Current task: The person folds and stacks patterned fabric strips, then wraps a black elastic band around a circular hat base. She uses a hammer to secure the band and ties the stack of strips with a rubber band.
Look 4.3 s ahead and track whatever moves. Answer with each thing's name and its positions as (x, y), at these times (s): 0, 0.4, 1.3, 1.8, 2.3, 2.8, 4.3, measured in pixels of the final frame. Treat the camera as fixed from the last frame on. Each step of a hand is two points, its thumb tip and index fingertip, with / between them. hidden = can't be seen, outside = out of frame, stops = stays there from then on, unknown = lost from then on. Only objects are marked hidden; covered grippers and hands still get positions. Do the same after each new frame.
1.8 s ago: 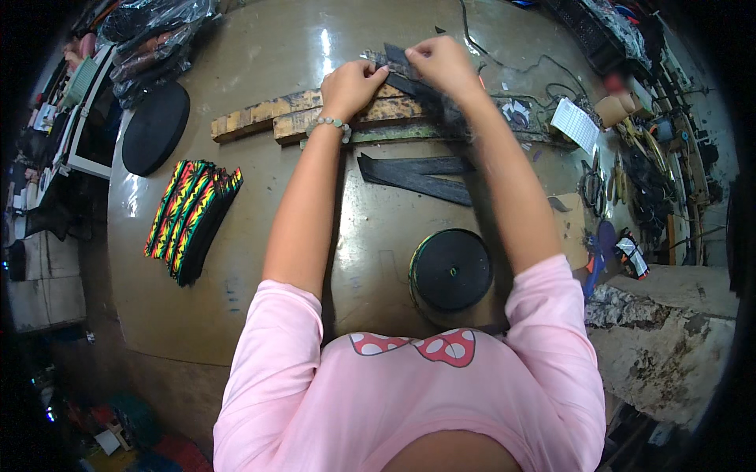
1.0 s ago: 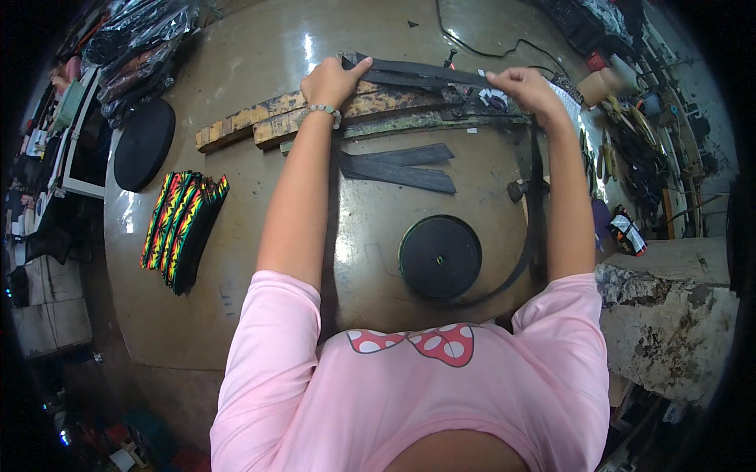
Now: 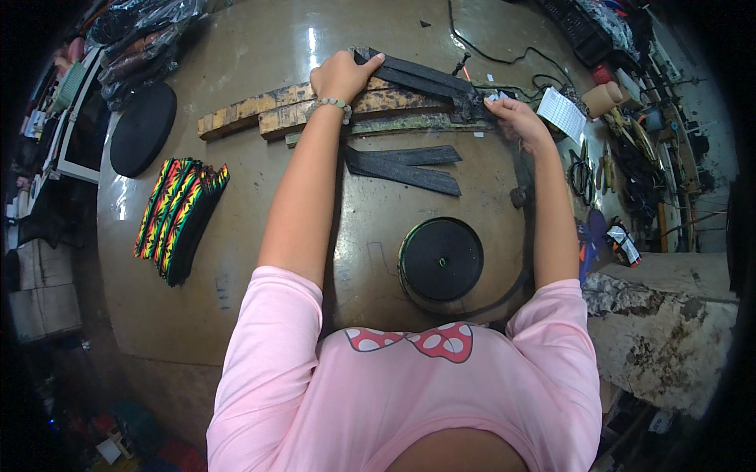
bunch of black-backed webbing strips: (413, 78) (410, 84) (411, 83) (408, 78) (409, 77) (397, 91) (402, 86)
left hand: (386, 61)/(351, 72) (378, 65)/(355, 74) (383, 61)/(349, 71) (381, 61)/(351, 72) (382, 61)/(352, 71) (371, 65)/(354, 67) (383, 62)/(351, 71)
right hand: (487, 101)/(493, 114) (419, 38)/(429, 40) (497, 78)/(505, 94) (489, 101)/(496, 114) (487, 106)/(496, 118) (405, 48)/(407, 51) (487, 101)/(493, 111)

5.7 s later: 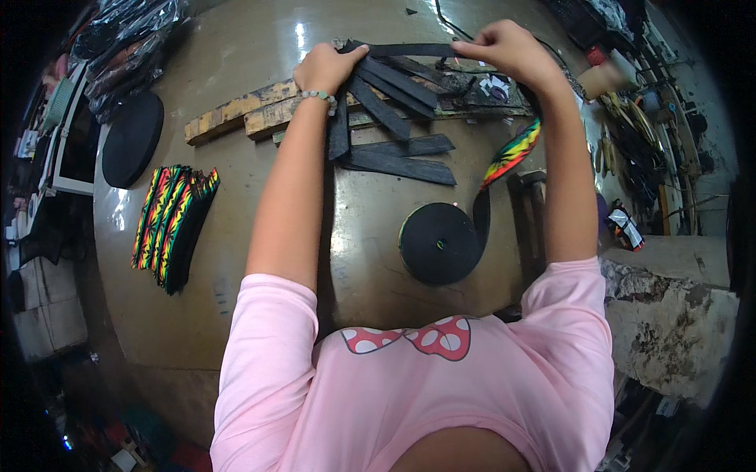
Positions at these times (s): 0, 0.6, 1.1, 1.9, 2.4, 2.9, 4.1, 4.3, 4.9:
roll of patterned webbing: (439, 243) (441, 242) (441, 242) (436, 233) (432, 199) stops
bunch of black-backed webbing strips: (387, 85) (389, 84) (387, 83) (376, 101) (385, 91) (384, 93) (366, 97) (356, 97) (380, 100)
left hand: (368, 52)/(335, 63) (367, 53)/(336, 65) (368, 53)/(335, 64) (364, 51)/(339, 63) (366, 51)/(336, 62) (364, 52)/(335, 64) (346, 47)/(330, 54) (333, 41)/(320, 47) (384, 27)/(359, 27)
right hand: (453, 50)/(476, 57) (477, 83)/(488, 94) (475, 83)/(489, 98) (372, 47)/(377, 46) (477, 52)/(482, 62) (473, 83)/(481, 93) (554, 112)/(560, 114) (496, 67)/(489, 55) (427, 75)/(405, 72)

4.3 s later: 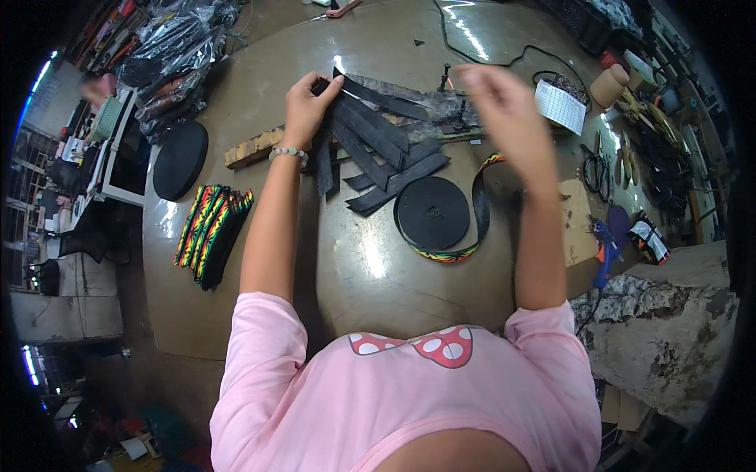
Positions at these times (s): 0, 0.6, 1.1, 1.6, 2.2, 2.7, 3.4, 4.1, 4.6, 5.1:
bunch of black-backed webbing strips: (369, 127) (372, 130) (377, 141) (385, 167) (374, 149) (484, 92) (374, 240) (320, 243) (318, 227) (315, 228)
bunch of black-backed webbing strips: (396, 182) (396, 182) (396, 182) (396, 182) (396, 182) (403, 170) (329, 196) (317, 218) (311, 219) (308, 220)
left hand: (342, 80)/(333, 85) (365, 67)/(349, 69) (364, 53)/(362, 63) (363, 87)/(367, 80) (314, 65)/(326, 53) (384, 201)/(381, 169) (311, 214)/(311, 197) (304, 236)/(301, 220) (306, 245)/(289, 215) (305, 242)/(279, 205)
right hand: (472, 86)/(473, 75) (408, 104)/(395, 103) (382, 119)/(381, 135) (380, 126)/(373, 139) (374, 152)/(362, 160) (484, 85)/(469, 70) (352, 218)/(349, 240) (333, 256)/(316, 230) (335, 232)/(339, 178) (336, 224)/(336, 159)

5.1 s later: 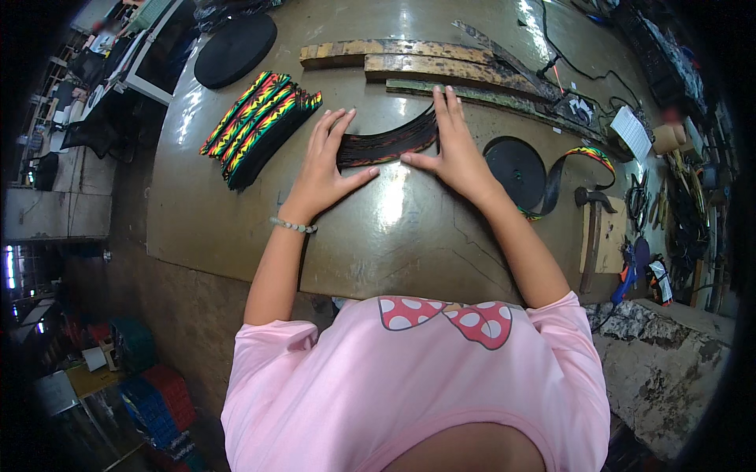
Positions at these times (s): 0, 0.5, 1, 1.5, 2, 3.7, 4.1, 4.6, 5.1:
bunch of black-backed webbing strips: (387, 151) (388, 147) (386, 148) (387, 150) (386, 149) (366, 182) (349, 206) (255, 132) (258, 136)
left hand: (371, 162)/(358, 115) (365, 160)/(361, 128) (365, 163)/(368, 137) (365, 163)/(370, 136) (365, 162)/(369, 135) (358, 181)/(352, 144) (324, 215)/(322, 194) (226, 163)/(222, 162) (234, 166)/(226, 166)
right hand: (407, 155)/(432, 91) (410, 149)/(418, 121) (413, 166)/(402, 147) (410, 162)/(406, 151) (410, 163)/(403, 150) (390, 190)/(385, 173) (377, 201)/(372, 176) (276, 99)/(290, 87) (281, 97)/(297, 86)

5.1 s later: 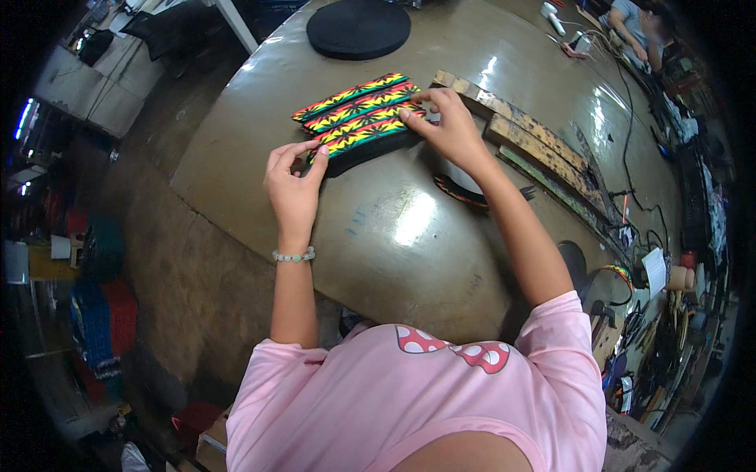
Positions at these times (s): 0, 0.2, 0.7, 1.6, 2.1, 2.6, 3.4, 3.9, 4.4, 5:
bunch of black-backed webbing strips: (465, 195) (465, 195) (419, 204) (384, 158) (356, 115) (372, 115) hidden hidden hidden hidden
left hand: (325, 150)/(314, 144) (322, 146)/(312, 139) (391, 217)/(392, 200) (327, 182)/(324, 164) (302, 139)/(301, 131) (354, 142)/(334, 107) (350, 119)/(363, 82) (357, 99)/(369, 80) (363, 105)/(359, 71) (270, 132)/(272, 118)
right hand: (408, 109)/(421, 104) (457, 175)/(471, 156) (454, 213)/(461, 195) (438, 146)/(439, 124) (404, 98)/(415, 79) (402, 104)/(412, 88) (369, 147)/(373, 106) (365, 160)/(372, 109) (364, 161)/(376, 103) (451, 94)/(437, 90)

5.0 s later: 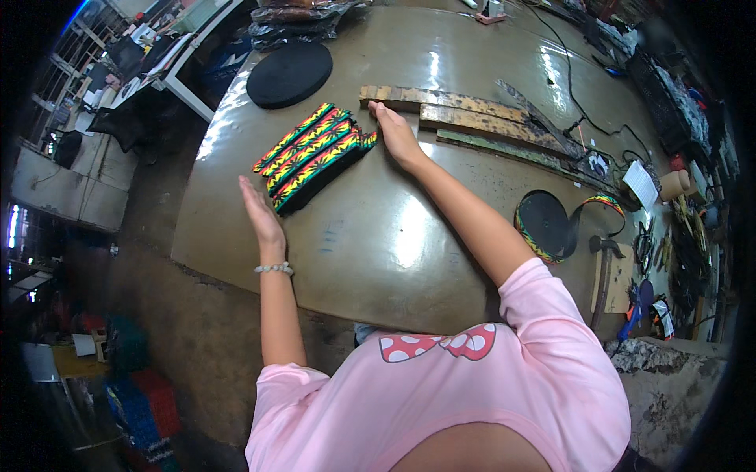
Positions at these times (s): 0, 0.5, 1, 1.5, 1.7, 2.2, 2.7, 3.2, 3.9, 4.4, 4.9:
large stack of colorful patterned strips: (313, 156) (312, 154) (317, 158) (389, 235) (401, 249) stops
wooden drawer: hidden hidden hidden hidden hidden hidden (323, 292) (278, 314) (286, 308) hidden hidden
yellow-green tying band: hidden hidden hidden hidden hidden hidden hidden (288, 303) (337, 336) (395, 358) (445, 338)
left hand: (239, 188)/(239, 177) (251, 178)/(251, 166) (269, 171)/(257, 165) (329, 232)/(318, 205) (338, 243)/(333, 213) (295, 258)/(300, 223) (299, 293)/(326, 273) (311, 331)/(318, 322) (331, 330)/(314, 327) (336, 346)/(341, 326) (434, 365)/(428, 349)
right hand: (378, 104)/(369, 104) (355, 87)/(340, 94) (334, 120)/(336, 122) (427, 201)/(425, 201) (446, 221)/(440, 216) (494, 209)/(482, 189) (395, 364)/(390, 357) (334, 336)/(328, 327) (423, 364)/(419, 363) (460, 358)/(456, 356) (472, 385)/(459, 330)

